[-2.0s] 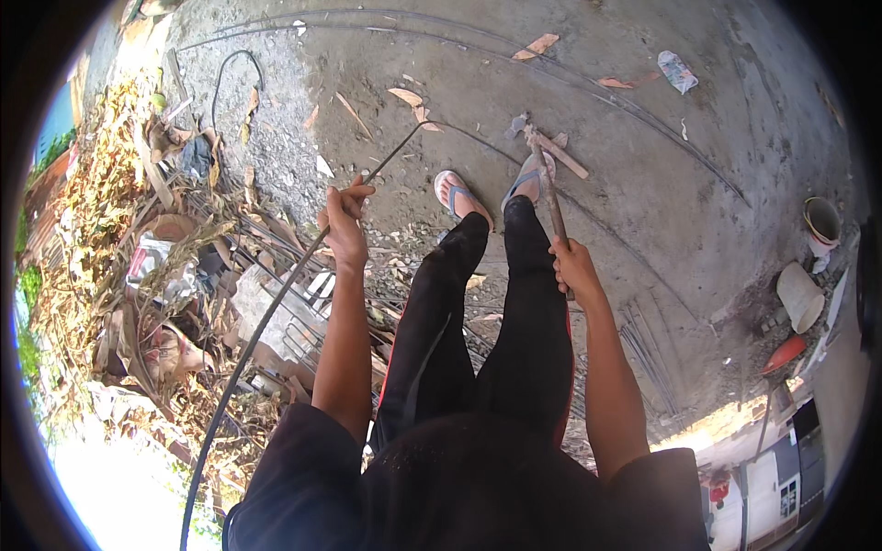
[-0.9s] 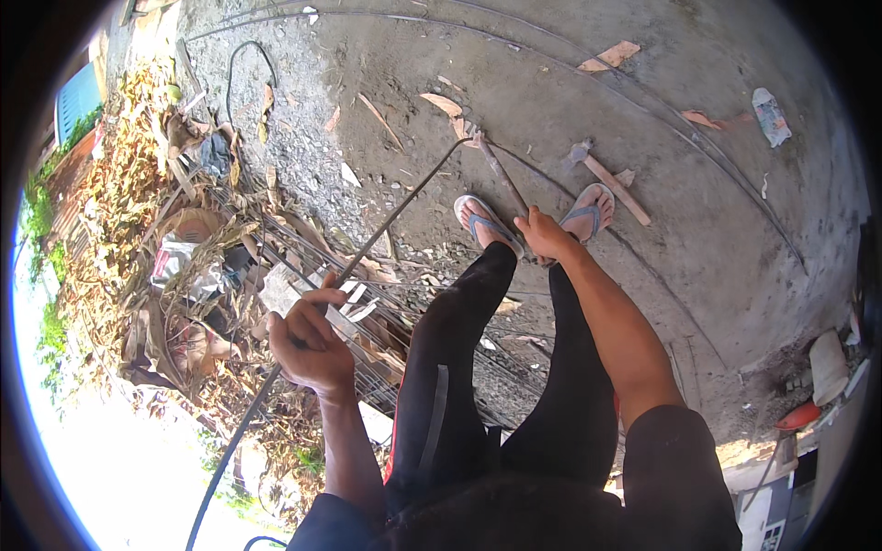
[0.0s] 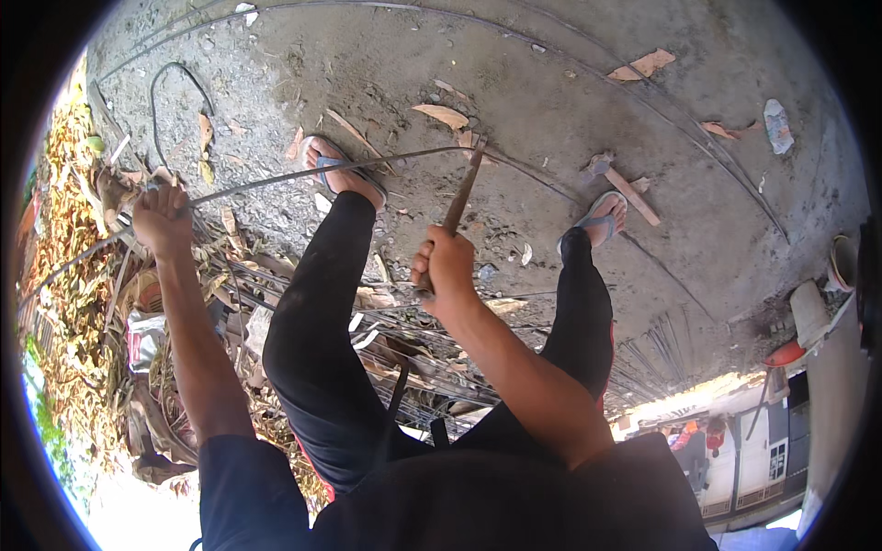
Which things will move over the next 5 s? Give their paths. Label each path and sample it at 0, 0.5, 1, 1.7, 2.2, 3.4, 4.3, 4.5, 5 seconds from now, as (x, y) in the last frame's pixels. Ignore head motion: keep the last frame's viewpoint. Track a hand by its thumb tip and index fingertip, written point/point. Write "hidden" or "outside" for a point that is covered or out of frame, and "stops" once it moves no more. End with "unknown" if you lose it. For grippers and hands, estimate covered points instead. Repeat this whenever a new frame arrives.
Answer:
long steel rebar rod: (455, 149) (427, 172) (426, 186) (424, 116) (380, 115) (435, 134) (427, 89) (427, 89) (533, 100)
rusty metal rebar bending bar: (459, 204) (478, 247) (501, 243) (383, 106) (367, 153) (337, 116) (389, 266) (463, 310) (551, 278)
left hand: (153, 195)/(152, 212) (197, 333)/(216, 366) (165, 286)/(183, 320) (185, 117)/(181, 123) (174, 131)/(170, 148) (211, 123)/(214, 119) (192, 140)/(190, 140) (238, 178)/(233, 175) (324, 67)/(316, 57)
right hand: (428, 228)/(435, 241) (508, 271)/(515, 282) (521, 260)/(523, 272) (437, 219)/(426, 237) (478, 226)/(467, 244) (389, 216)/(382, 235) (439, 226)/(436, 244) (451, 268)/(453, 276) (524, 296)/(534, 298)

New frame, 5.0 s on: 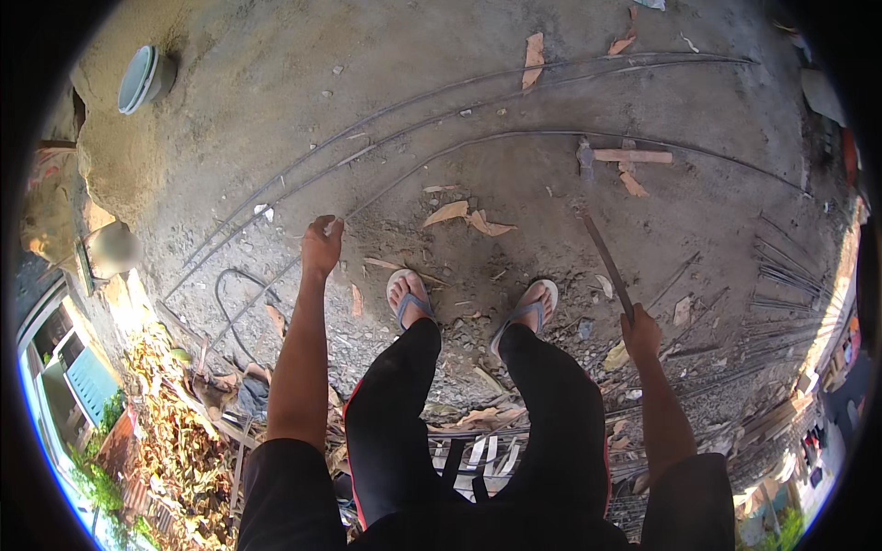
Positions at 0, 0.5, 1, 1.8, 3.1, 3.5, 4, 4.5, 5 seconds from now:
long steel rebar rod: (475, 141) (548, 133) (631, 198) (568, 242) (509, 249) (528, 229) (525, 218) (522, 211) (517, 209)
rusty metal rebar bending bar: (608, 260) (626, 294) (626, 294) (598, 247) (623, 264) (634, 272) (632, 258) (634, 254) (621, 265)
left hand: (339, 223)/(330, 220) (350, 212)/(336, 223) (338, 286)/(320, 299) (435, 247)/(417, 248) (459, 255)/(443, 254) (446, 240)/(431, 239) (442, 229)/(428, 228) (441, 223)/(424, 223) (439, 218)/(421, 221)
right hand: (622, 317)/(632, 313) (590, 149)/(588, 152) (732, 183)/(729, 187) (606, 273)/(621, 271) (597, 334)/(601, 338) (608, 342)/(612, 349) (630, 311)/(641, 324) (633, 309)/(646, 323) (616, 337)/(614, 316)

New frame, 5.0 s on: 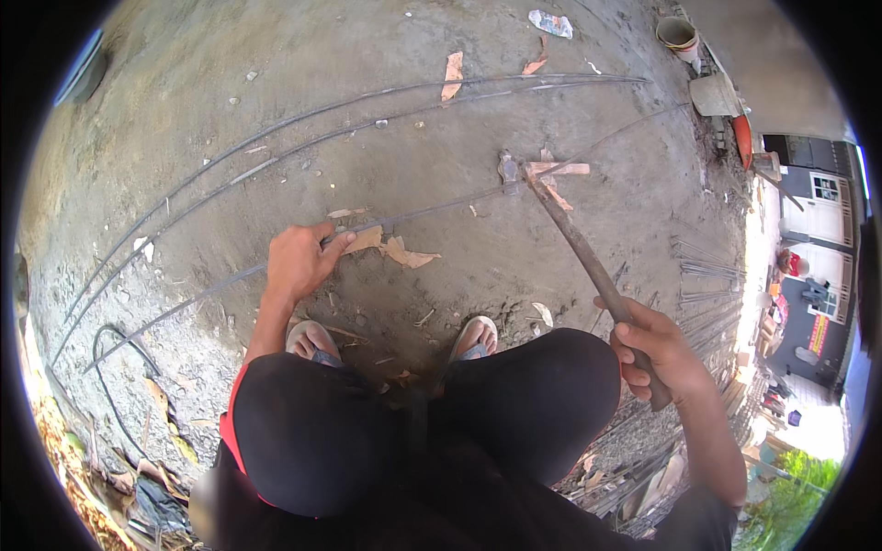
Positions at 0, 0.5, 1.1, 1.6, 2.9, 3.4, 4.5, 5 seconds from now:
long steel rebar rod: (455, 204) (446, 175) (429, 180) (421, 163) (424, 177) (479, 92) (453, 166) (573, 219)
rusty metal rebar bending bar: (584, 255) (569, 218) (532, 210) (561, 203) (543, 209) (600, 170) (532, 204) (564, 255)
left hand: (351, 233)/(327, 245) (337, 212)/(316, 223) (323, 210)/(301, 221) (320, 197)/(296, 212) (331, 207)/(319, 200) (328, 153)/(308, 161) (308, 308)/(271, 301) (287, 414)/(241, 408)
right hand: (625, 315)/(602, 303) (601, 242)/(584, 245) (547, 218)/(546, 235) (591, 217)/(571, 227) (568, 223)/(538, 214) (619, 201)/(611, 189) (605, 168)/(583, 171) (636, 174)/(634, 177)

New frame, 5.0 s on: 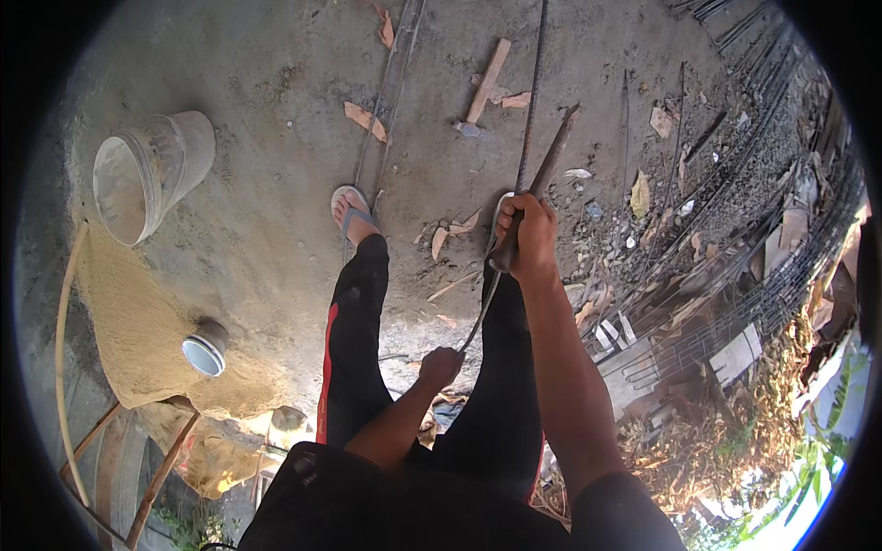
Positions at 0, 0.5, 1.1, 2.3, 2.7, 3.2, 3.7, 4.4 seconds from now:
long steel rebar rod: (520, 186) (506, 229) (505, 220) (494, 204) (467, 201) (437, 189) (479, 204) (452, 191)
rusty metal rebar bending bar: (542, 179) (624, 206) (554, 283) (503, 272) (474, 267) (440, 257) (483, 266) (446, 250)
left hand: (465, 356)/(452, 363) (468, 313)/(463, 315) (468, 301)/(463, 300) (456, 287)/(452, 288) (443, 277)/(433, 284) (420, 275)/(414, 280) (449, 284)/(442, 288) (426, 272)/(421, 275)
right hand: (516, 198)/(517, 200) (604, 245)/(602, 239) (586, 327)/(591, 316) (505, 310)/(513, 311) (469, 307)/(481, 310) (436, 299)/(443, 304) (482, 307)/(493, 307) (435, 294)/(449, 290)

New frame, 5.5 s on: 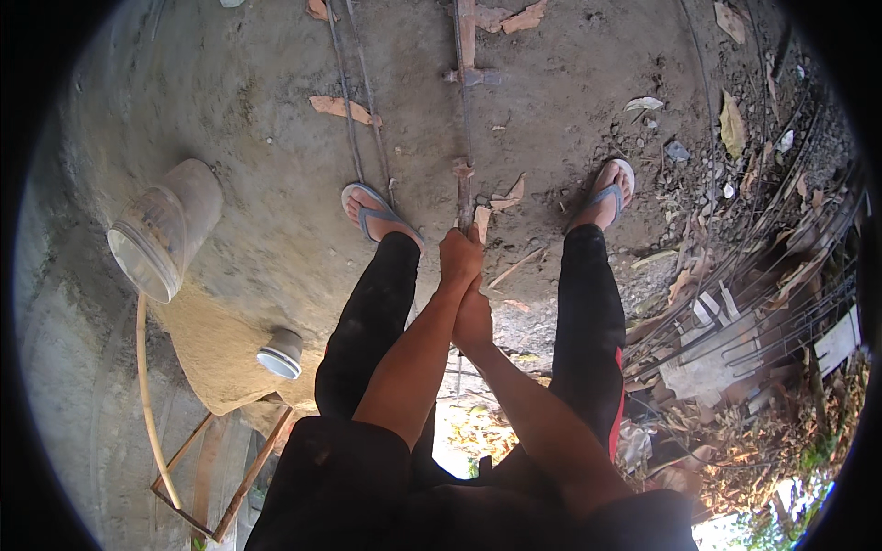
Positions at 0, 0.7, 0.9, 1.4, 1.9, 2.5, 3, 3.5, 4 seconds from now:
long steel rebar rod: (467, 149) (467, 149) (467, 149) (470, 165) (463, 168) (443, 191) (408, 289) (465, 151) (490, 137)
rusty metal rebar bending bar: (464, 223) (433, 222) (440, 242) (457, 264) (475, 263) (447, 317) (392, 294) (476, 259) (471, 238)
left hand: (476, 224)/(466, 240) (446, 225)/(429, 237) (437, 224)/(441, 244) (482, 235)/(471, 233) (468, 227)/(467, 238) (458, 248)/(453, 290) (422, 220)/(424, 234) (468, 206)/(469, 232) (487, 213)/(485, 233)
right hand: (441, 298)/(475, 278) (394, 282)/(423, 280) (412, 295)/(433, 291) (444, 322)/(457, 313) (483, 325)/(491, 326) (450, 423)/(469, 403) (414, 362)/(421, 330) (492, 321)/(510, 318) (484, 294)/(501, 300)

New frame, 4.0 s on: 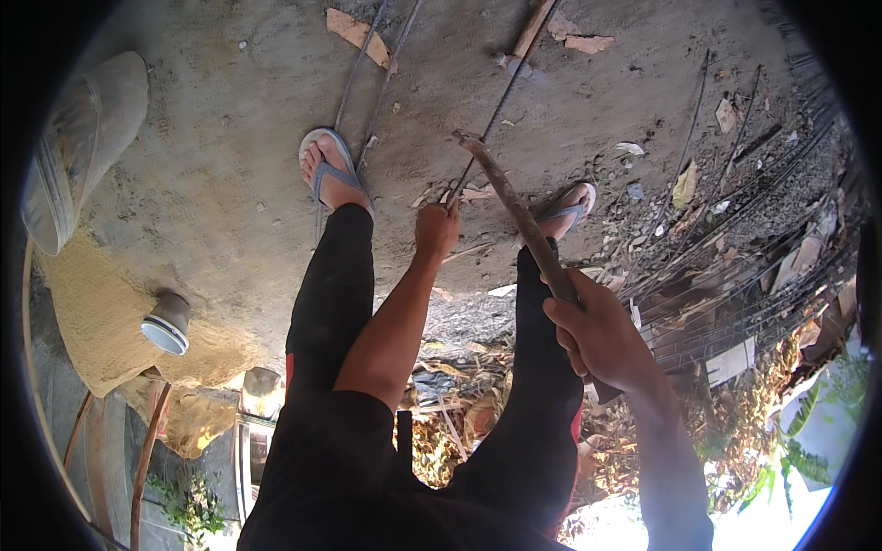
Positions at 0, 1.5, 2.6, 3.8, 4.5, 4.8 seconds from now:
long steel rebar rod: (489, 127) (522, 167) (463, 36) (419, 184) (410, 177) (407, 177)
rusty metal rebar bending bar: (535, 241) (506, 247) (554, 230) (410, 316) (383, 295) (380, 293)
left hand: (458, 199)/(446, 218) (474, 208)/(458, 196) (410, 255)/(403, 254) (390, 254)/(388, 252) (396, 239)/(387, 237) (393, 236)/(385, 233)
right hand: (548, 302)/(554, 309) (504, 297)/(513, 295) (534, 289)/(530, 292) (408, 380)/(424, 374) (370, 348)/(384, 354) (362, 345)/(374, 352)

